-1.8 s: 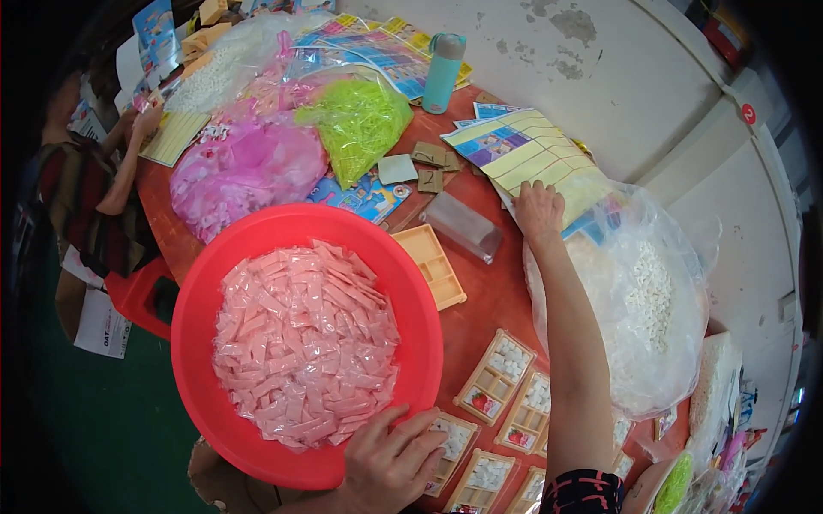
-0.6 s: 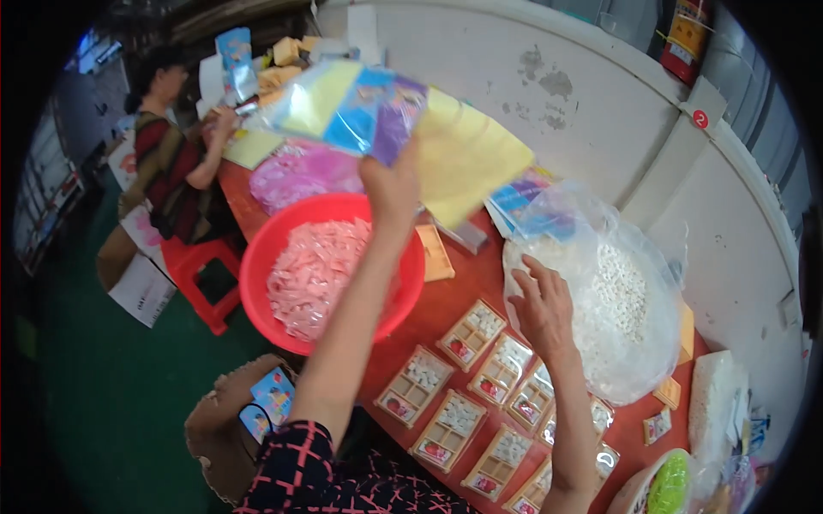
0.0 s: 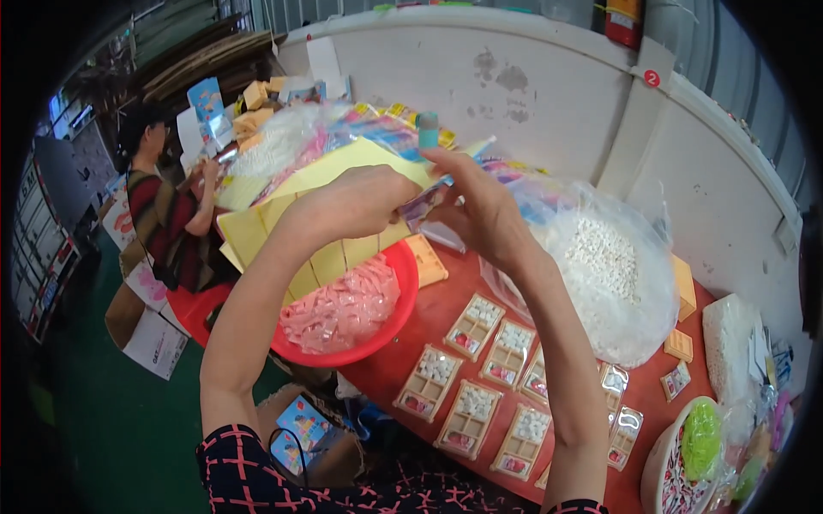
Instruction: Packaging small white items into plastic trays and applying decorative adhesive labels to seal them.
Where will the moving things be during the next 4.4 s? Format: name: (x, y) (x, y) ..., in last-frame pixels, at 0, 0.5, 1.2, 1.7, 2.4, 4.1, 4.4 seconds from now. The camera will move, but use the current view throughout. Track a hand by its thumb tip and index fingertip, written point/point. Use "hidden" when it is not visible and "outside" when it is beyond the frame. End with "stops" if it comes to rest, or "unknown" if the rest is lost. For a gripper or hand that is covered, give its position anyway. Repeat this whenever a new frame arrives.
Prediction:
yellow label backing sheet: (328, 218) (346, 287) (358, 292) (367, 297) (390, 301) (283, 219) (441, 286)
purple adhesive label: (424, 203) (435, 242) (446, 246) (441, 263) (495, 274) outside outside
left hand: (394, 214)/(405, 202) (416, 224)/(417, 217) (426, 221)/(425, 228) (428, 245)/(426, 249) (486, 267)/(477, 267) (329, 184)/(298, 174) (509, 287)/(531, 275)
right hand: (439, 208)/(430, 157) (447, 233)/(443, 215) (456, 245)/(448, 211) (455, 241)/(446, 216) (512, 255)/(514, 231) outside outside

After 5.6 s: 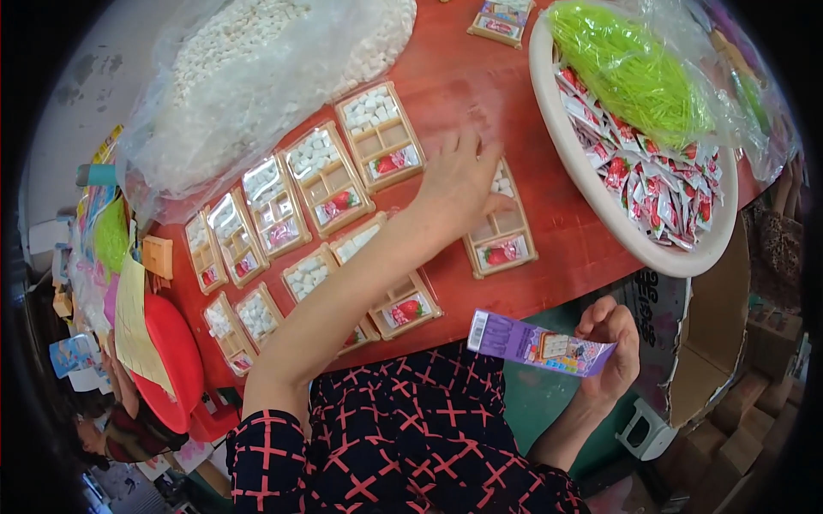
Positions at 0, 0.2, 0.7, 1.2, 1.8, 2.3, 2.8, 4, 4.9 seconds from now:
purple adhesive label: (540, 344) (551, 320) (522, 318) (508, 245) (505, 261) (518, 305) (523, 336) (462, 397) (431, 379)
tan tray of white pieces: (498, 221) (503, 231) (493, 230) (493, 230) (495, 251) (515, 293) (526, 323) (418, 412) (432, 418)
left hand: (502, 201)/(496, 144) (505, 211)/(497, 152) (485, 321)/(472, 269) (469, 252)/(448, 215) (462, 269)/(448, 225) (480, 299)/(471, 251) (491, 339)/(503, 322) (400, 384)/(401, 387) (388, 385)/(387, 388)
right hand: (630, 334)/(615, 342) (631, 323)/(615, 325) (603, 297)/(591, 299) (532, 223)/(561, 228) (523, 245)/(561, 244) (540, 293)/(563, 299) (552, 319)/(571, 322) (465, 397)/(454, 393) (460, 398)/(455, 389)

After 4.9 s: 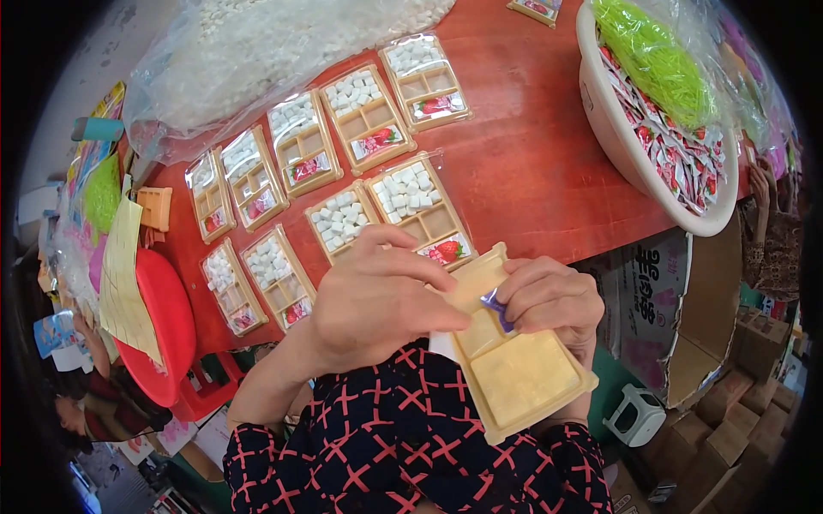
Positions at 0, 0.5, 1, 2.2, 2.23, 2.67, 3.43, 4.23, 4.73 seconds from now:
yellow label backing sheet: (126, 280) (126, 280) (126, 280) (118, 286) (120, 282) (107, 321) (56, 396) (62, 403) (69, 392)
purple adhesive label: (496, 310) (470, 350) (507, 285) hidden hidden hidden hidden hidden hidden
blue adhesive label: hidden hidden hidden hidden hidden (63, 335) hidden hidden (35, 330)
tan tray of white pieces: (512, 344) (513, 375) (546, 295) hidden hidden hidden hidden hidden hidden
left hand: (447, 318)/(453, 317) (478, 335)/(484, 284) (483, 305)/(467, 258) (106, 328)/(104, 331) (102, 324)/(102, 329) (74, 321)/(71, 313) unknown
right hand: (522, 333)/(517, 324) (512, 343)/(506, 337) (542, 283)/(535, 263) (142, 176)/(140, 156) (139, 183)/(137, 161) (184, 301)/(157, 271) unknown

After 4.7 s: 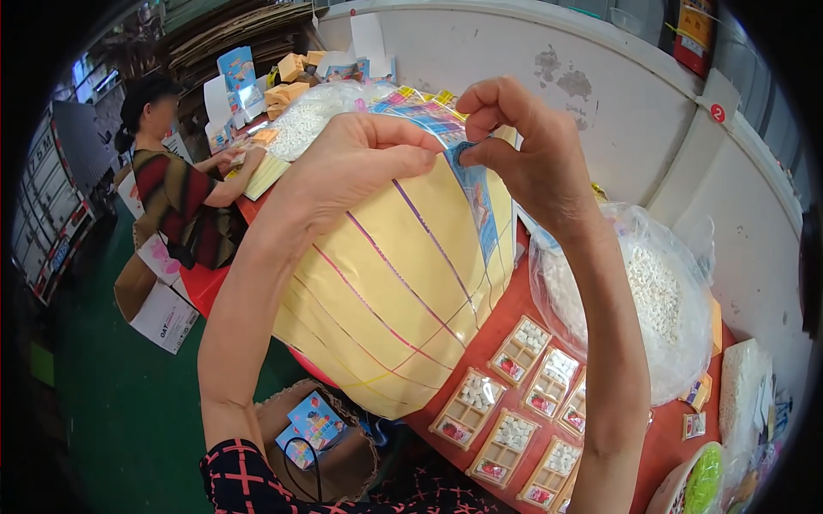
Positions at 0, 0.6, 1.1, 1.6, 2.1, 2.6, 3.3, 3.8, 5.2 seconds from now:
yellow label backing sheet: (399, 276) (395, 278) (385, 284) (384, 289) (380, 322) (364, 214) (438, 311) stops
blue adhesive label: (477, 199) (473, 193) (448, 193) (456, 202) (468, 228) (665, 260) outside outside outside
tan tray of white pieces: (562, 481) (562, 481) (562, 481) (562, 481) (562, 481) (562, 481) (562, 481) (562, 482) (583, 494)
left hand: (436, 152)/(432, 161) (437, 152)/(442, 151) (417, 155)/(417, 164) (433, 159)/(428, 166) (429, 147)/(444, 166) (245, 133)/(248, 133) (446, 255)/(457, 227) (553, 491)/(598, 457) outside/(606, 496)
right hand: (476, 153)/(472, 111) (471, 145)/(469, 105) (451, 156)/(432, 114) (457, 156)/(439, 109) (478, 152)/(457, 143) (738, 303)/(729, 284) outside outside outside

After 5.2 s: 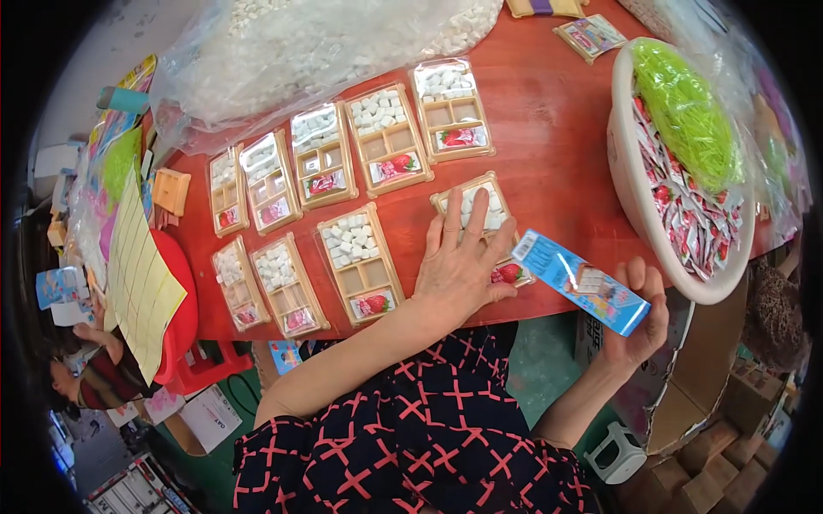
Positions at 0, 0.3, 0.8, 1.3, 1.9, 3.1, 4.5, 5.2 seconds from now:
blue adhesive label: (583, 281) (550, 298) (518, 337) (500, 280) (491, 248) (489, 259) (456, 330) (455, 324)
tan tray of white pieces: (484, 235) (479, 235) (480, 238) (480, 238) (480, 238) (475, 249) (444, 315) (442, 317)
left hand: (507, 296)/(513, 222) (487, 286)/(496, 230) (459, 316)/(448, 274) (460, 292)/(438, 258) (454, 263)/(431, 235) (449, 265)/(441, 234) (430, 345)/(432, 341) (431, 335)/(440, 329)
right hand: (661, 305)/(651, 304) (656, 322)/(636, 319) (614, 325)/(609, 324) (538, 269)/(568, 255) (520, 225)/(556, 222) (521, 241)/(544, 244) (485, 302)/(511, 290) (483, 299)/(508, 284)

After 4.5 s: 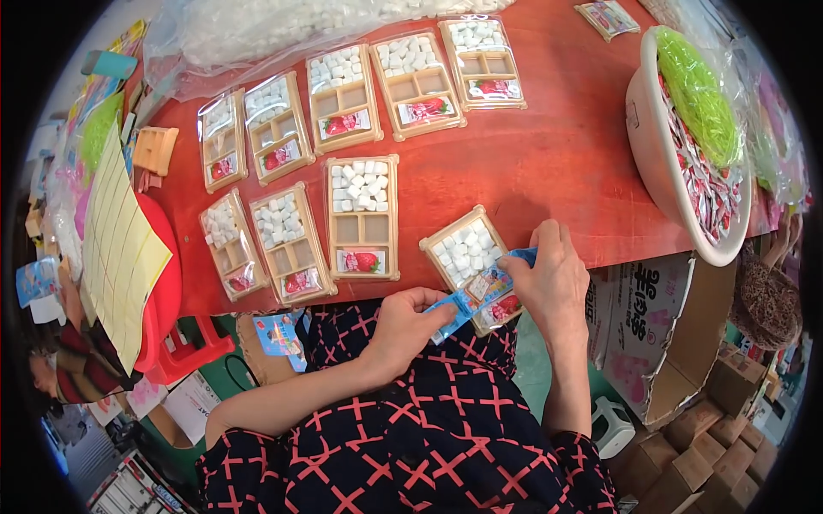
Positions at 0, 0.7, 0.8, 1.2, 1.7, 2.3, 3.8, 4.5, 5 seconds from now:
blue adhesive label: (481, 289) (476, 288) (479, 287) (483, 293) (517, 270) (554, 266) (505, 288) (484, 146) outside
tan tray of white pieces: (475, 270) (470, 274) (471, 276) (467, 287) (492, 247) (559, 299) (538, 304) (479, 126) outside
left hand: (452, 306)/(451, 303) (450, 296)/(456, 291) (450, 297)/(458, 290) (449, 307)/(455, 300) (443, 288)/(464, 253) (466, 298)/(487, 285) (493, 286)/(500, 274) (474, 185)/(460, 155) (242, 224)/(251, 192)
right hand: (510, 259)/(539, 246) (508, 256)/(537, 239) (508, 256)/(538, 238) (501, 264)/(531, 245) (524, 223)/(571, 172) (571, 277)/(561, 264) (537, 265)/(515, 261) (512, 157)/(514, 134) (559, 31)/(577, 21)

